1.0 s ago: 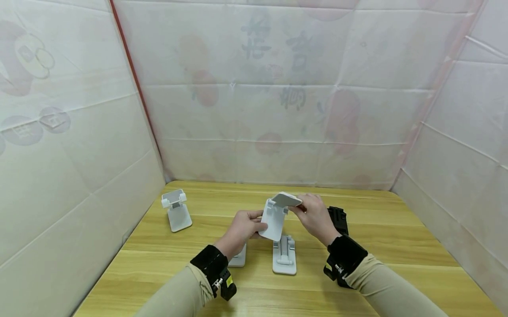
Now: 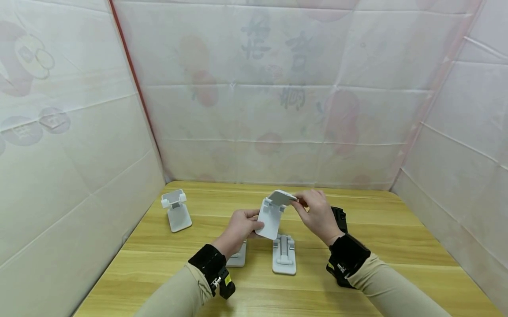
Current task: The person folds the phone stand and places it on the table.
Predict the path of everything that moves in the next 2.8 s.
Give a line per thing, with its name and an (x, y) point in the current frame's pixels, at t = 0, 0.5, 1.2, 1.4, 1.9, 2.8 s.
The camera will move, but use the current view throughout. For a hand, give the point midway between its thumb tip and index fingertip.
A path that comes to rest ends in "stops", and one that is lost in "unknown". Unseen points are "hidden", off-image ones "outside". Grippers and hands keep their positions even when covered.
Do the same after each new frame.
left hand: (260, 220) (260, 221) (259, 213) stops
right hand: (289, 203) (289, 207) (282, 217) (283, 219) (284, 222) (279, 219)

